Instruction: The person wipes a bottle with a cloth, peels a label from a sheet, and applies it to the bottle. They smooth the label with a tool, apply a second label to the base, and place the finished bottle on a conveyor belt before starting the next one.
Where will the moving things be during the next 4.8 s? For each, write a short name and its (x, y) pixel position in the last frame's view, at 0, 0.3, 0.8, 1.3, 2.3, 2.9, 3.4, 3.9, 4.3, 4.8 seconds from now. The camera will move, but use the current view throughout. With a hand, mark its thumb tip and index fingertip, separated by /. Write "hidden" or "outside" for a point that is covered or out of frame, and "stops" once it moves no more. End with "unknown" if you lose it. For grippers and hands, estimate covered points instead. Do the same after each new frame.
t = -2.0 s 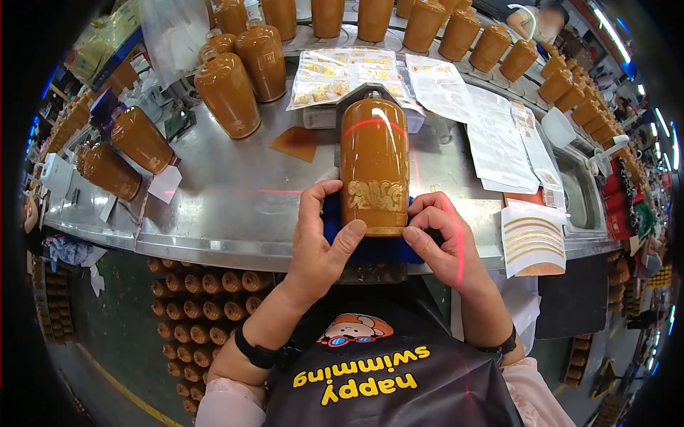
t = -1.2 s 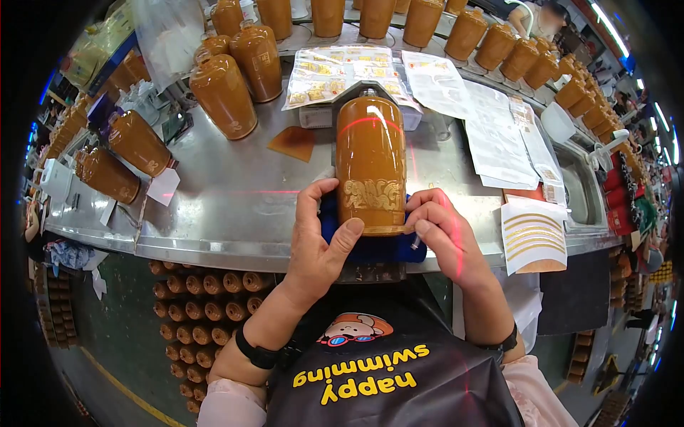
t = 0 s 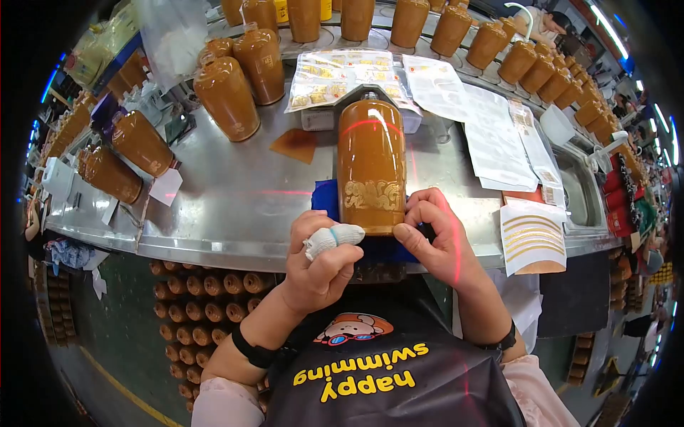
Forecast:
thin gold decal strip: (379, 231) (389, 230) (406, 229) (401, 228) (399, 231) (403, 230) (399, 229) (395, 230) stops
left hand: (355, 254)/(358, 251) (364, 257)/(370, 257) (380, 257)/(392, 255) (369, 255)/(381, 255) (350, 249)/(358, 250) (367, 252)/(381, 252) (358, 232)/(352, 187) (366, 235)/(347, 166) (373, 237)/(347, 167) (371, 241)/(344, 167)
right hand: (395, 232)/(408, 230) (404, 231)/(410, 231) (410, 239)/(421, 237) (414, 234)/(424, 234) (432, 237)/(443, 238) (425, 235)/(437, 236) (430, 233)/(439, 232) (404, 242)/(406, 206) (406, 252)/(415, 234) (422, 250)/(433, 249)

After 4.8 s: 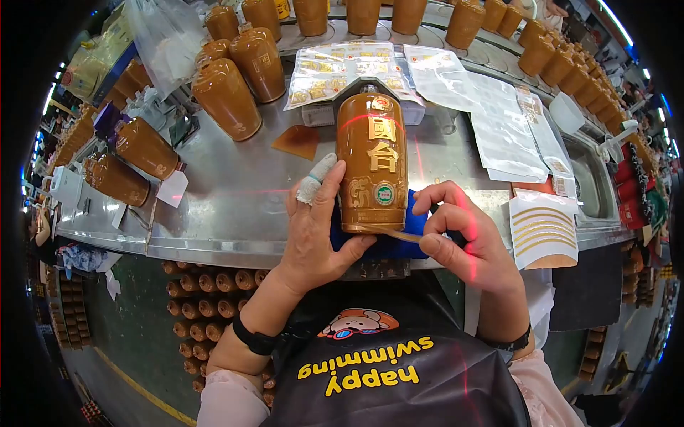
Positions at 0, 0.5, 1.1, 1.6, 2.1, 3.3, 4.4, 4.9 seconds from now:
left hand: (372, 238)/(340, 164) (360, 225)/(334, 166) (363, 220)/(337, 166) (362, 219)/(335, 165) (355, 235)/(343, 213) (374, 235)/(350, 195) (371, 235)/(342, 194) (357, 251)/(360, 249)
right hand: (421, 249)/(434, 247) (420, 234)/(431, 230) (414, 231)/(423, 226) (413, 230)/(417, 225) (414, 230)/(420, 226) (414, 231)/(424, 230) stops

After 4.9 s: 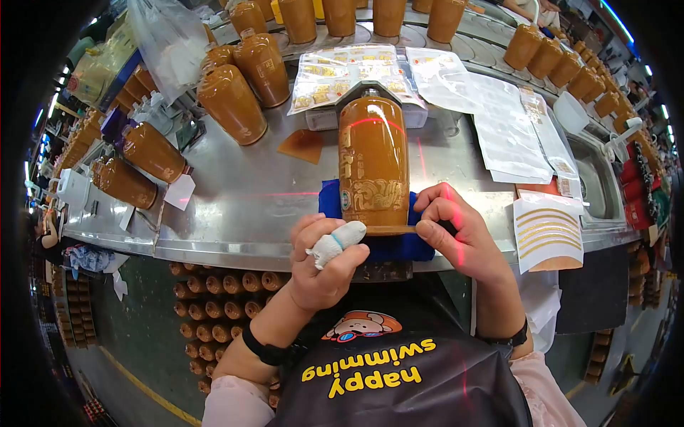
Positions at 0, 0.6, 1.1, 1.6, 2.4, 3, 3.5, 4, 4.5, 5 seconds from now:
thin gold decal strip: (389, 230) (402, 228) (402, 229) (399, 229) (404, 229) (401, 228) (395, 230) (398, 229) (406, 228) (388, 230)
left hand: (358, 253)/(362, 251) (380, 262)/(390, 259) (372, 257)/(386, 256) (362, 253)/(371, 251) (370, 254)/(379, 252) (368, 256)/(373, 256) (364, 253)/(371, 253) (370, 254)/(381, 256) (384, 236)/(400, 215) (380, 234)/(356, 180)

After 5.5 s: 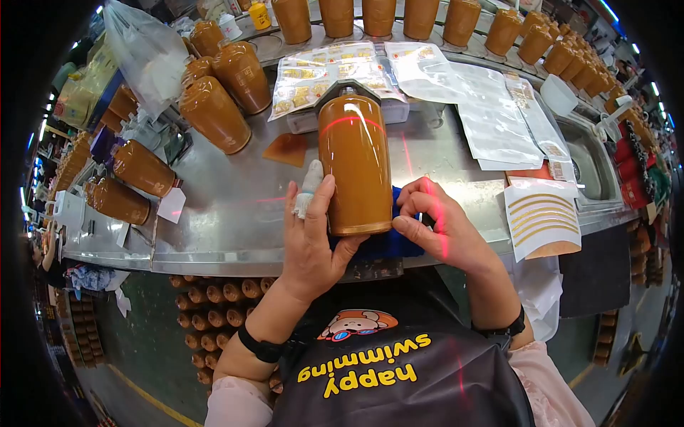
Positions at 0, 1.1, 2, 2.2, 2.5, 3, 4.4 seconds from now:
green plastic scraper: hidden hidden hidden hidden (431, 204) (439, 228) (417, 219)
left hand: (366, 234)/(329, 180) (364, 235)/(318, 176) (365, 223)/(318, 166) (364, 222)/(317, 163) (375, 219)/(317, 155) (371, 217)/(321, 152) (335, 255)/(344, 246)

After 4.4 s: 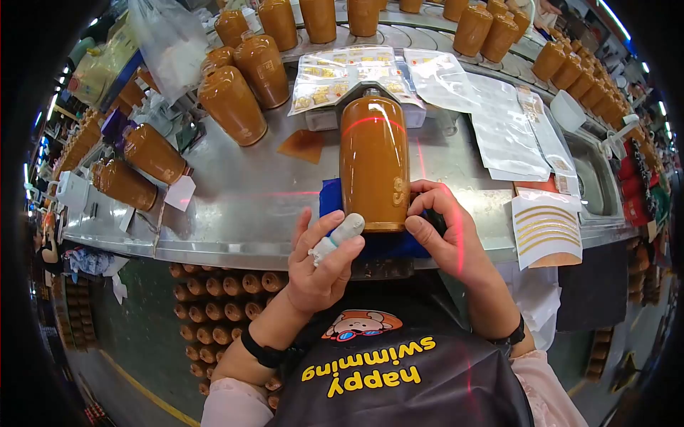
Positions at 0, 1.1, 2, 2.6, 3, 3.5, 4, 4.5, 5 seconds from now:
brown ceramic bottle: (375, 163) (380, 165) (374, 167) (377, 164) (377, 166) (357, 171) (347, 177) (343, 180) (352, 176)
green plastic scraper: (432, 221) (430, 222) (415, 228) (414, 230) (504, 195) hidden hidden hidden hidden
small gold-lettered label: hidden hidden hidden hidden (557, 162) (557, 162) (559, 155) (560, 158) (535, 120)
left hand: (350, 251)/(361, 242) (385, 234)/(368, 177) (378, 234)/(351, 173) (386, 230)/(365, 170) (365, 228)/(335, 181) (355, 231)/(316, 188) (343, 236)/(303, 192) (339, 239)/(299, 194) (351, 239)/(312, 191)
right hand: (406, 225)/(412, 212) (425, 205)/(427, 194) (419, 209)/(420, 197) (417, 214)/(419, 200) (510, 188)/(509, 163) (566, 170)/(563, 167) (570, 155)/(560, 144) (568, 153)/(564, 149) (540, 118)/(539, 118)

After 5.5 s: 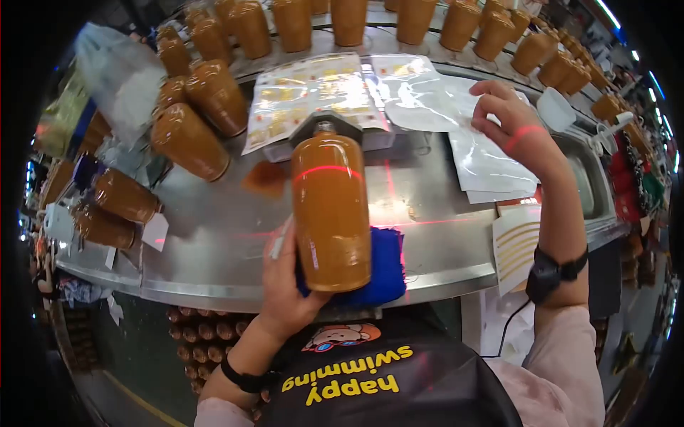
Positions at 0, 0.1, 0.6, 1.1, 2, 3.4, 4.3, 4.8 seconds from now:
brown ceramic bottle: (331, 210) (330, 211) (320, 219) (321, 213) (327, 211) (321, 212) (307, 218) (326, 209)
green plastic scraper: hidden hidden hidden hidden hidden hidden (325, 134) (315, 235)
small gold-lettered label: (462, 130) (429, 150) (339, 207) (338, 204) (338, 200) (332, 192) (324, 191) (339, 180)
left hand: (339, 284)/(293, 222) (339, 286)/(292, 220) (313, 257)/(272, 184) (300, 189)/(296, 155) (311, 187)/(297, 152) unknown
right hand: (477, 121)/(485, 117) (451, 146)/(460, 136) (326, 187)/(333, 174) (354, 226)/(338, 180) unknown

